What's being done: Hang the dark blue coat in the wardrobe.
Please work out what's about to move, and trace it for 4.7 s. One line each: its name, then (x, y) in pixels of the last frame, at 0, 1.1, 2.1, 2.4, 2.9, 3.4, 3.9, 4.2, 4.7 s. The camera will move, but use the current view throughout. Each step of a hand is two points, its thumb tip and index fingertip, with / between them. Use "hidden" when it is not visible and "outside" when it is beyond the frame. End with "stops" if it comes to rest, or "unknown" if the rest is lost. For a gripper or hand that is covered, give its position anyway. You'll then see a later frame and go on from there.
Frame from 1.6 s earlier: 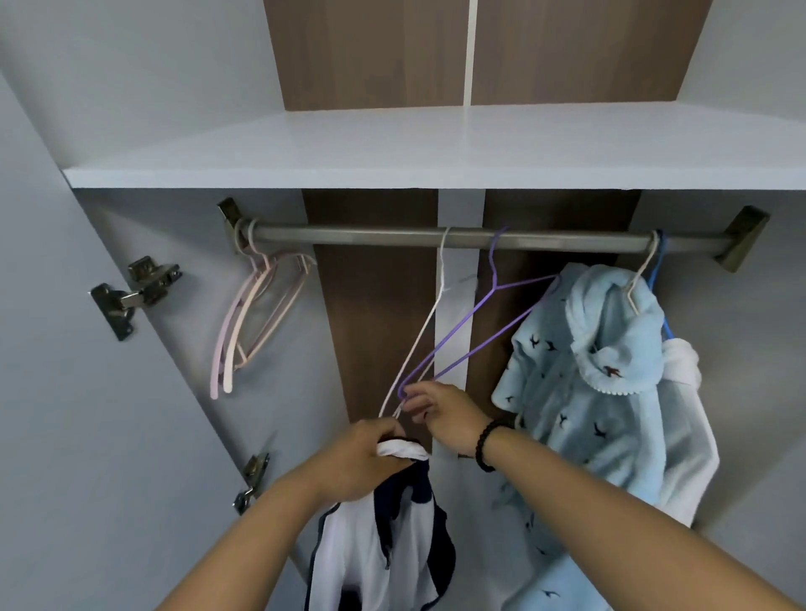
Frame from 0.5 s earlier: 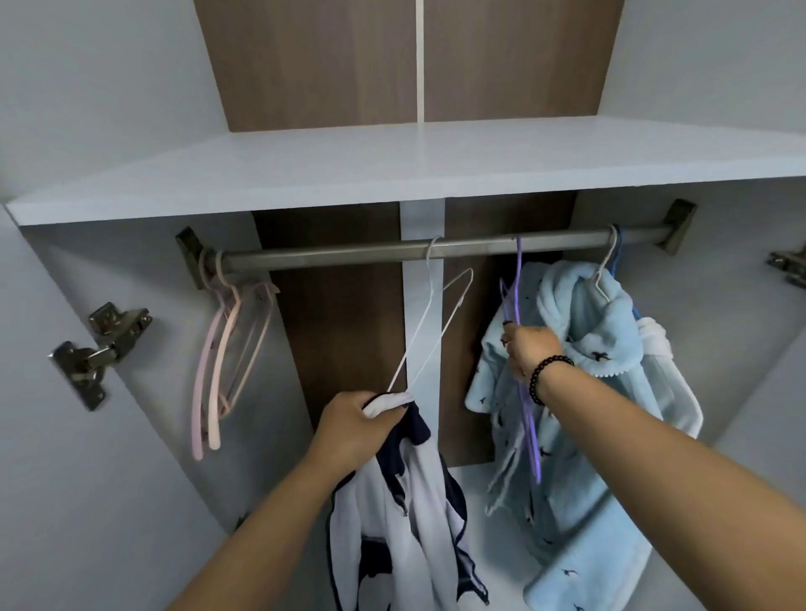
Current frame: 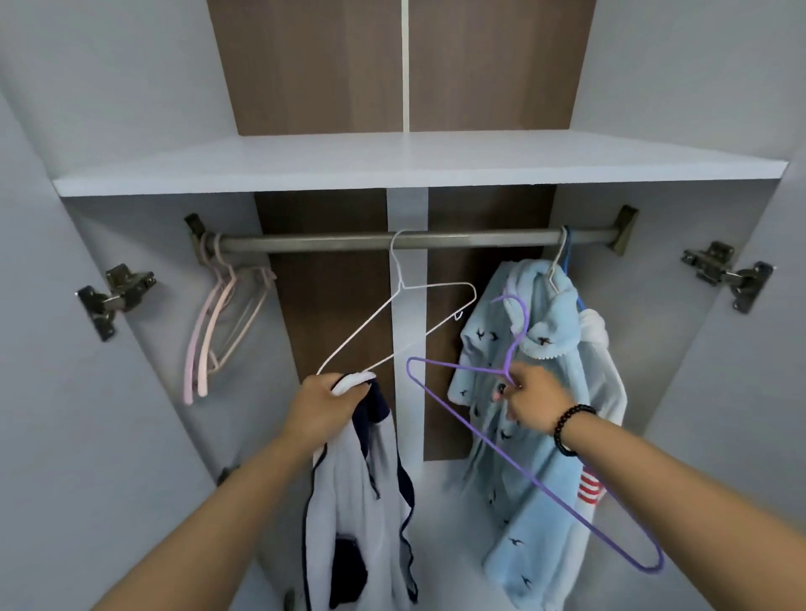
dark blue and white coat: (359, 504) outside outside outside (211, 562) (346, 519) (406, 498) (419, 494) (394, 498)
purple hanger: (516, 422) (548, 586) (392, 451) (322, 408) (227, 398) (293, 409) (350, 367) (382, 363) (382, 372)
left hand: (365, 383)/(367, 396) (373, 500)/(361, 531) (322, 424)/(344, 423) (264, 390)/(279, 379) (166, 385)/(180, 380) (231, 393)/(250, 381) (282, 355)/(297, 362) (318, 351)/(319, 368) (330, 369)/(324, 385)
right hand: (509, 392)/(499, 392) (507, 517)/(582, 551) (653, 432)/(659, 414) (421, 447)/(419, 428) (298, 453)/(302, 459) (457, 409)/(486, 414) (528, 344)/(561, 360) (552, 327)/(583, 347) (474, 343)/(476, 356)

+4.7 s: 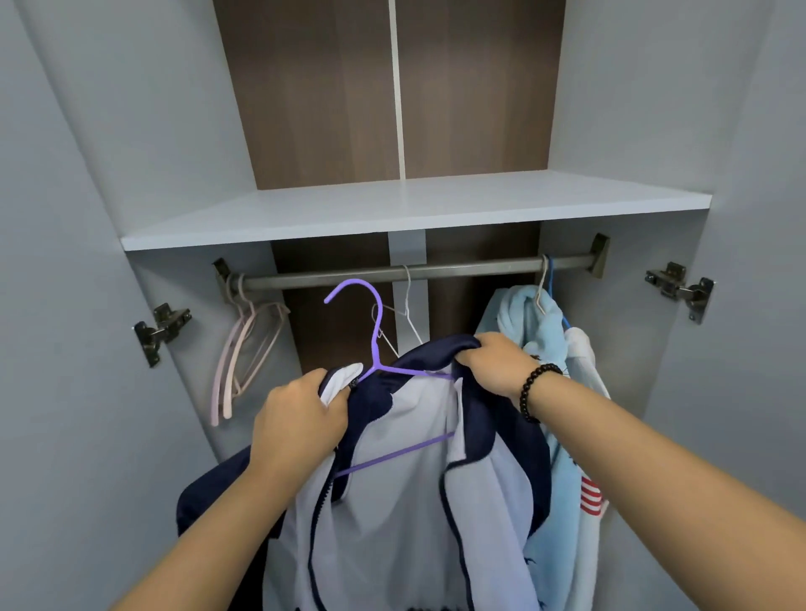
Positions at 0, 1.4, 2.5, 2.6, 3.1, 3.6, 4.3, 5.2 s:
dark blue and white coat: (397, 491) (574, 501) (516, 400) (506, 391) (496, 387) (501, 388) (493, 399) (500, 435)
purple hanger: (384, 384) (560, 391) (513, 309) (505, 303) (490, 301) stops
left hand: (340, 381)/(335, 395) (533, 392)/(541, 385) (491, 368)/(490, 355) (484, 360)/(481, 354) (462, 380)/(457, 395) (453, 421)/(446, 421) (427, 428)/(437, 431) (435, 542)/(438, 546)
right hand: (462, 357)/(463, 367) (578, 404)/(548, 365) (519, 319)/(513, 307) (515, 312)/(508, 300) (499, 316)/(495, 306) (476, 409)/(467, 410) (479, 417)/(481, 422) (489, 582)/(491, 578)

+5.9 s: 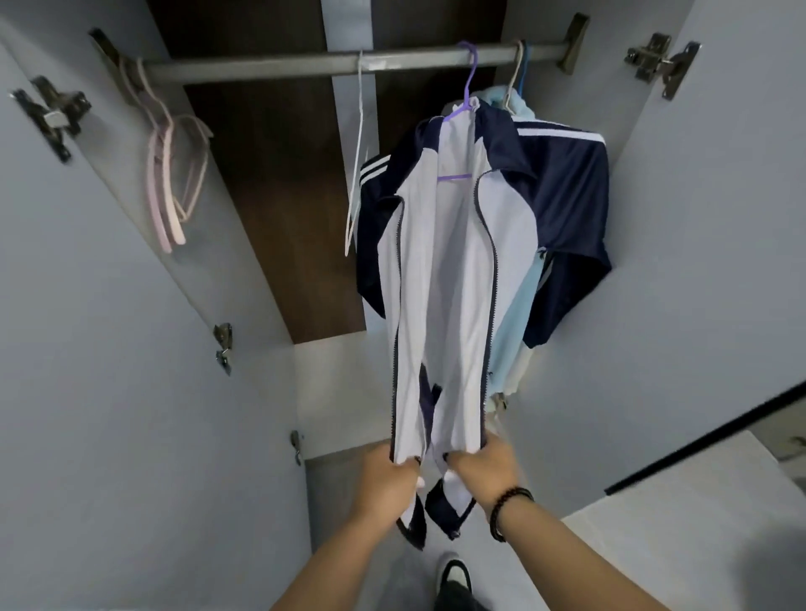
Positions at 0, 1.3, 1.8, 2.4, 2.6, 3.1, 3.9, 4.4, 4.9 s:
dark blue and white coat: (460, 277) (455, 332) (472, 380) (482, 361) (481, 366) (480, 367) (483, 355) (477, 355) (466, 333)
left hand: (408, 463)/(419, 466) (397, 576)/(403, 581) outside/(412, 606) (443, 596)/(431, 553) (442, 600)/(427, 546) (442, 598)/(425, 551) (475, 600)/(445, 576) (444, 601)/(426, 597) (419, 557)/(398, 562)
right hand: (447, 456)/(449, 439) (436, 592)/(432, 588) outside outside/(457, 591) outside/(454, 598) outside/(453, 602) outside/(479, 595) outside/(464, 600) (447, 579)/outside

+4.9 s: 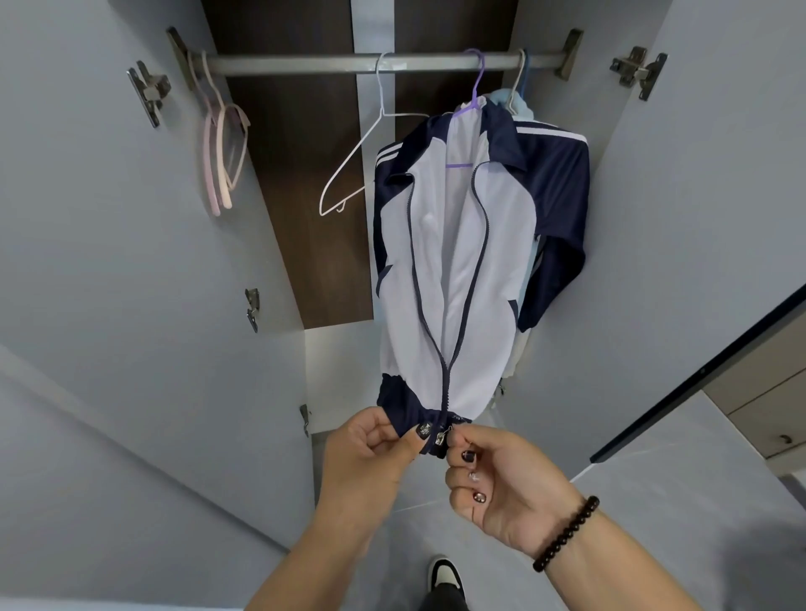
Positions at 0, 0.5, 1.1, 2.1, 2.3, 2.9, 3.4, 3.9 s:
dark blue and white coat: (466, 258) (458, 259) (482, 235) (483, 210) (478, 205) (474, 200) (468, 213) (479, 204)
left hand: (423, 425)/(407, 434) (385, 433)/(378, 428) (463, 336)/(461, 340) (470, 232)/(468, 227) (459, 237)/(448, 235) (430, 209)/(424, 214) (433, 231)/(427, 237) (460, 138)/(466, 131)
right hand: (445, 440)/(461, 449) (462, 360)/(480, 356) (479, 319)/(493, 319) (471, 209)/(480, 203) (472, 193)/(480, 187) (435, 192)/(438, 185) (446, 175)/(446, 173) (504, 123)/(500, 120)

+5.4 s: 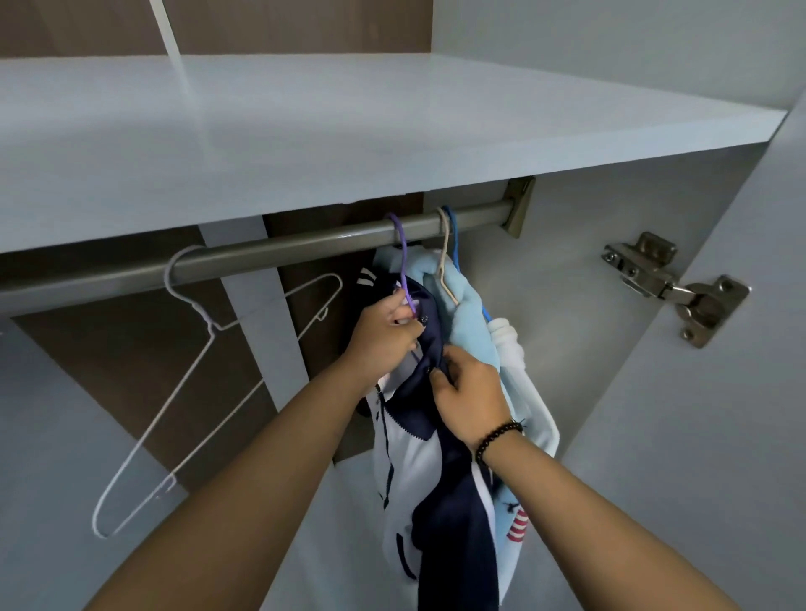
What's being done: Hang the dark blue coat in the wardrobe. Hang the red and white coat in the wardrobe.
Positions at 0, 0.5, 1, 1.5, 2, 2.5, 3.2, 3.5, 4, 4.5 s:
dark blue and white coat: (435, 454) (439, 445) (426, 445) (414, 398) stops
left hand: (415, 324)/(417, 290) (422, 347)/(428, 317) (445, 432)/(449, 391) outside outside unknown
right hand: (440, 371)/(442, 379) (452, 372)/(452, 373) (504, 453)/(505, 439) outside outside unknown

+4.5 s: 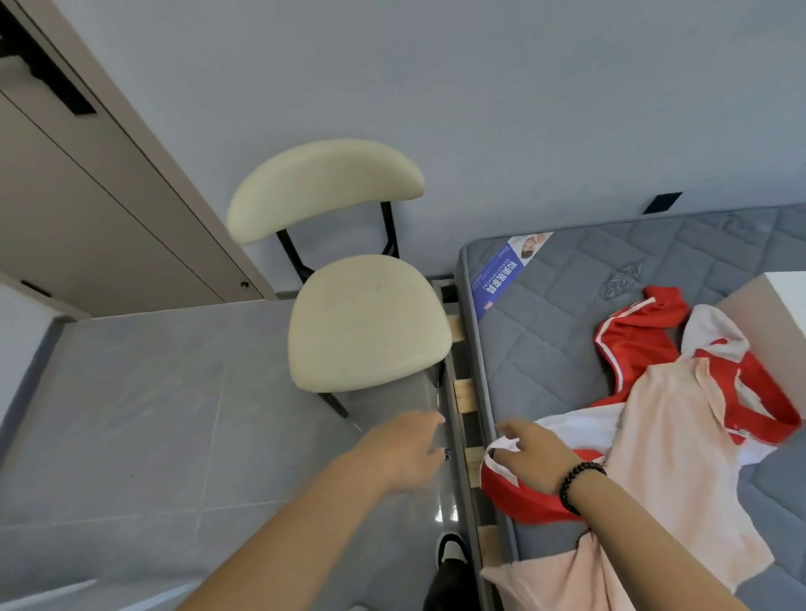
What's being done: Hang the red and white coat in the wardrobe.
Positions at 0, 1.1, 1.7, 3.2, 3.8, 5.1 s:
red and white coat: (604, 416) (602, 428) (541, 347) (257, 367) outside outside
left hand: (446, 445)/(444, 410) (501, 420)/(494, 389) (575, 330)/(564, 297) (74, 592)/(128, 546) unknown
right hand: (494, 449)/(497, 425) (546, 424)/(538, 424) (586, 287)/(589, 267) outside outside unknown

